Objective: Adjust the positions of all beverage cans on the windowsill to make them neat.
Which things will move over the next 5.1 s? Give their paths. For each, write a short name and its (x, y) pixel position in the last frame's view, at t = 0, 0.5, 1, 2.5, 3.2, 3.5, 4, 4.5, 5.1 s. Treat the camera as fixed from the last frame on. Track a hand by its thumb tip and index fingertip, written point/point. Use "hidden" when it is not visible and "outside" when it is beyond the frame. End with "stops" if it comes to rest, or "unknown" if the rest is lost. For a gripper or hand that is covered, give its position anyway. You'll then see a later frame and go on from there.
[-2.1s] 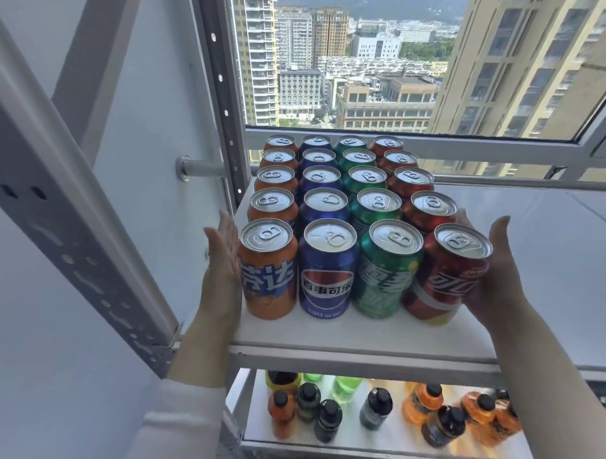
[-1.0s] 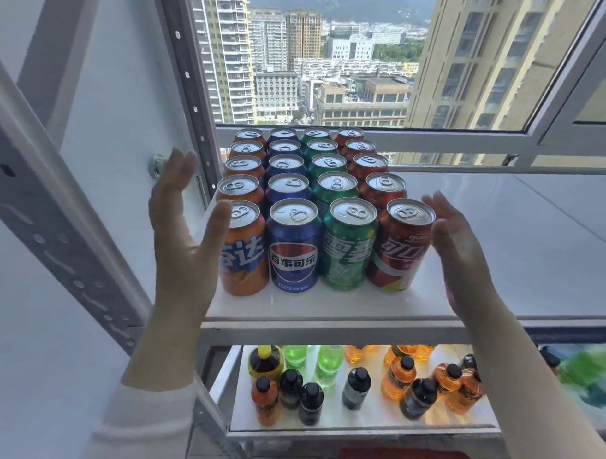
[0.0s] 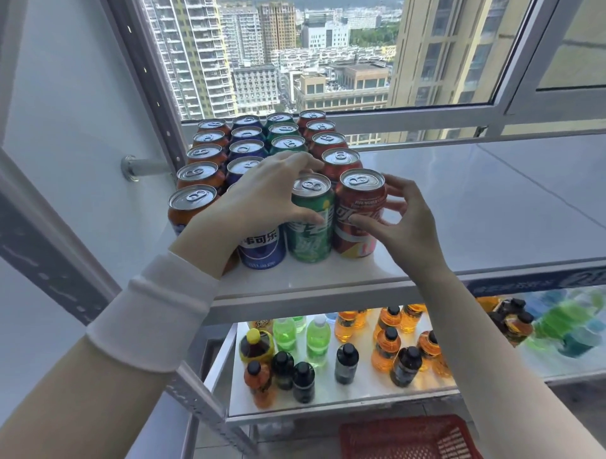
blue Pepsi can: (262, 246) (262, 246) (259, 227) stops
left hand: (328, 219)/(325, 161) (306, 226)/(313, 170) (263, 219)/(268, 173) (217, 177)/(211, 143) (223, 158)/(210, 137) (223, 156)/(206, 124) (228, 137)/(212, 126) (224, 123)/(204, 113) (230, 127)/(225, 120)
right hand: (350, 216)/(378, 174) (356, 225)/(377, 173) (318, 190)/(330, 140) (234, 177)/(230, 149) (230, 158)/(234, 133) (232, 159)/(241, 139) (229, 140)/(247, 128) (228, 119)/(235, 102) (233, 127)/(248, 115)

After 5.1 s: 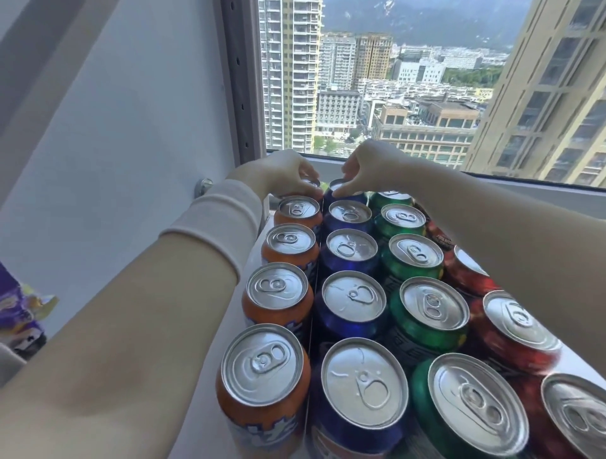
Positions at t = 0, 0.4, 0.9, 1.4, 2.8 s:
left hand: (326, 192)/(320, 177) (381, 169)/(372, 146) (409, 199)/(403, 185) (432, 213)/(419, 192) (440, 272)/(430, 239)
right hand: (330, 193)/(351, 178) (402, 167)/(413, 149) (426, 203)/(438, 185) (442, 221)/(454, 198) (458, 272)/(470, 222)

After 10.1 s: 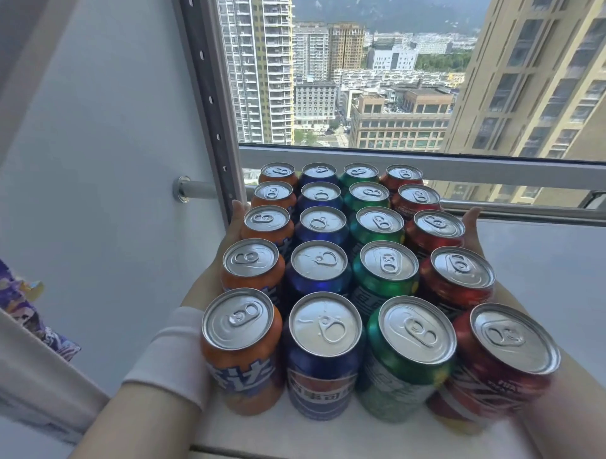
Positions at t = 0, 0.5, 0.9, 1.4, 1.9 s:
orange Fanta can: (242, 353) (242, 353) (242, 353) (248, 341) (247, 348)
red Coca-Cola can: (494, 369) (494, 369) (494, 369) (484, 367) (493, 383)

